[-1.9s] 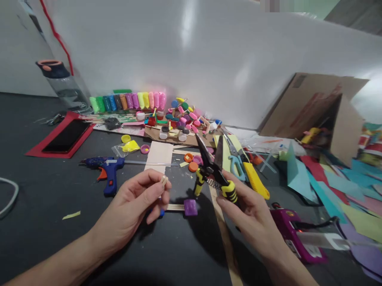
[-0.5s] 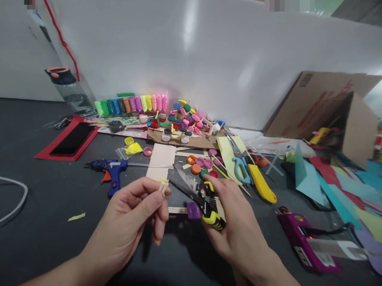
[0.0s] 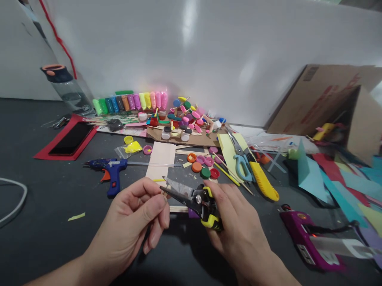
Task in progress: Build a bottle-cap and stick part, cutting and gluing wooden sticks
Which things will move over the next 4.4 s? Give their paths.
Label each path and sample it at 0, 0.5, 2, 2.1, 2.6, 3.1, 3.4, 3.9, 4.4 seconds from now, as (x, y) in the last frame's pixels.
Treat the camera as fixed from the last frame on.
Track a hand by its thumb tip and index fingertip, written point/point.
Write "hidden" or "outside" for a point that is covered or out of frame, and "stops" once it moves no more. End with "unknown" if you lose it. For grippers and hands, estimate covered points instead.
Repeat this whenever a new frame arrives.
black and yellow snips: (201, 203) (202, 207) (200, 212) (199, 213) (204, 220) (201, 208) (201, 216) (205, 222) (206, 211)
right hand: (211, 213)/(202, 184) (206, 218)/(196, 193) (208, 221)/(195, 207) (206, 225)/(195, 214) (206, 235)/(201, 236) (214, 218)/(201, 193) (206, 227)/(194, 215) (207, 236)/(200, 233) (212, 221)/(199, 206)

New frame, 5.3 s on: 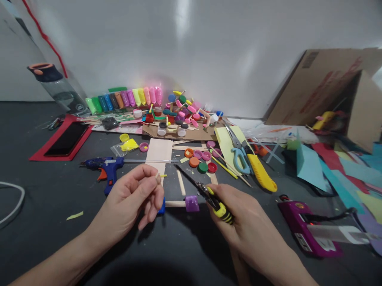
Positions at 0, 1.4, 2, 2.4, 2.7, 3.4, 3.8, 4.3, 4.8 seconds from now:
black and yellow snips: (208, 196) (196, 204) (197, 199) (197, 208) (199, 213) (199, 200) (198, 203) (201, 204) (202, 200)
short wooden sticks: (160, 180) (158, 185) (157, 185) (158, 186) (160, 188) stops
left hand: (160, 175)/(158, 183) (166, 186)/(165, 204) (166, 184)/(165, 205) (165, 185)/(161, 209) (167, 188)/(162, 214) (165, 186)/(160, 211) (163, 187)/(162, 211) (166, 186)/(169, 210) (166, 186)/(173, 205)
right hand: (214, 206)/(206, 201) (203, 212)/(194, 208) (212, 208)/(198, 187) (204, 217)/(195, 215) (203, 224)/(197, 227) (214, 208)/(199, 191) (206, 211)/(194, 195) (208, 212)/(195, 199) (216, 209)/(200, 191)

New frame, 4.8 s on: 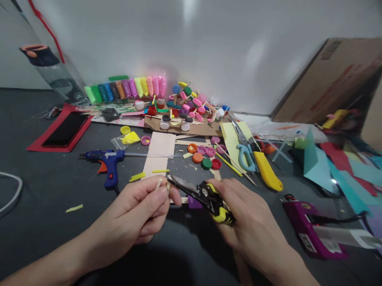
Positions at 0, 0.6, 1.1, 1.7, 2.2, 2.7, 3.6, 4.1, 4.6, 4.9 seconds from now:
black and yellow snips: (207, 198) (205, 200) (209, 199) (212, 200) (210, 198) (211, 197) (208, 204) (210, 204) (214, 186) (215, 199)
left hand: (172, 183)/(178, 204) (170, 185)/(178, 205) (169, 185)/(174, 200) (168, 186)/(174, 201) (168, 185)/(175, 198) (169, 187)/(174, 199) (169, 188)/(173, 205) (169, 190)/(175, 205) (167, 190)/(178, 197) (164, 187)/(177, 190)
right hand: (221, 208)/(205, 189) (219, 208)/(204, 197) (216, 206)/(205, 195) (219, 209)/(204, 192) (221, 205)/(208, 194) (221, 205)/(208, 184) (213, 210)/(201, 201) (211, 214)/(203, 208) (214, 196)/(211, 184) (215, 203)/(208, 185)

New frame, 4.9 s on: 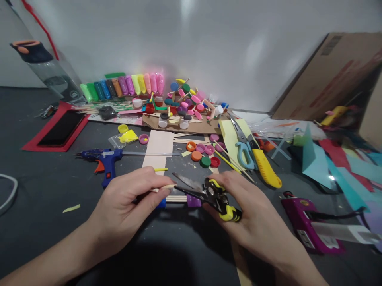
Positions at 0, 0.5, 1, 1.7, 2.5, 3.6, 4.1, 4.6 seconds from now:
black and yellow snips: (214, 197) (210, 196) (210, 194) (209, 196) (208, 193) (204, 196) (205, 193) (202, 194)
short wooden sticks: (164, 188) (161, 189) (162, 189) (158, 186) (155, 182) stops
left hand: (162, 185)/(175, 189) (162, 187)/(174, 193) (164, 187)/(173, 194) (163, 183)/(170, 190) (167, 178)/(169, 185) (166, 179)/(161, 190) (167, 180)/(162, 192) (168, 178)/(168, 190)
right hand: (214, 201)/(207, 183) (222, 201)/(211, 178) (222, 200)/(209, 182) (225, 202)/(209, 185) (223, 201)/(210, 179) (215, 201)/(203, 185) (218, 199)/(208, 178) (212, 201)/(202, 195)

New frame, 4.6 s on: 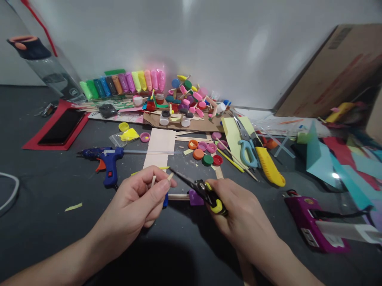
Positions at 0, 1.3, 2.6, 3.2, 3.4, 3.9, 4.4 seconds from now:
black and yellow snips: (205, 193) (209, 198) (218, 177) (219, 178) (210, 195) (207, 201) (207, 201)
short wooden sticks: (160, 180) (164, 183) (163, 179) (164, 183) (166, 184) (174, 191) (175, 191)
left hand: (171, 177)/(170, 189) (171, 180)/(172, 189) (168, 172)/(169, 185) (171, 175)/(167, 181) (173, 180)/(169, 182) (182, 191)/(175, 191) (184, 188)/(175, 192)
right hand: (215, 200)/(205, 194) (206, 205)/(200, 197) (210, 186)/(213, 174) (208, 190)/(214, 170) (199, 204)/(206, 182) (198, 206)/(204, 187) (203, 205)/(205, 191)

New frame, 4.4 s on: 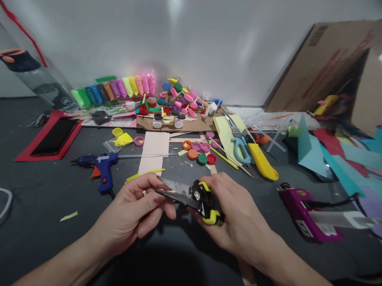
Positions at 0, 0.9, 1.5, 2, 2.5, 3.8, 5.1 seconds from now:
left hand: (173, 189)/(166, 193) (171, 185)/(165, 192) (169, 187)/(163, 189) (170, 187)/(159, 191) (166, 184)/(164, 196) (166, 184)/(161, 204) (170, 186)/(161, 199)

